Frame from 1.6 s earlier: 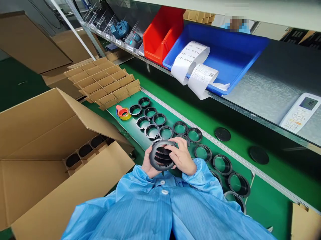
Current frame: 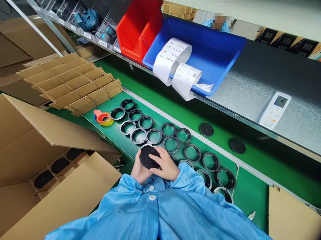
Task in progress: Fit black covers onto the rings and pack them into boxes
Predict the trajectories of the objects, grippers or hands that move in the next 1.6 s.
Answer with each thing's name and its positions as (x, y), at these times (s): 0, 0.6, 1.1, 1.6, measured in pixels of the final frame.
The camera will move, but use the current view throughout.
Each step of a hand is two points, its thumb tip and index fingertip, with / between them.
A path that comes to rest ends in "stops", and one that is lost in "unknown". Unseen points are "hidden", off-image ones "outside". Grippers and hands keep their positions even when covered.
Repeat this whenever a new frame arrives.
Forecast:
round black louvered cover: (150, 157) (167, 128) (165, 118) (167, 122)
left hand: (143, 150)/(154, 149) (148, 148)/(152, 149) (148, 145)/(151, 145) (152, 144)/(155, 143)
right hand: (149, 174)/(149, 154) (163, 135)/(170, 121) (158, 121)/(163, 112) unknown

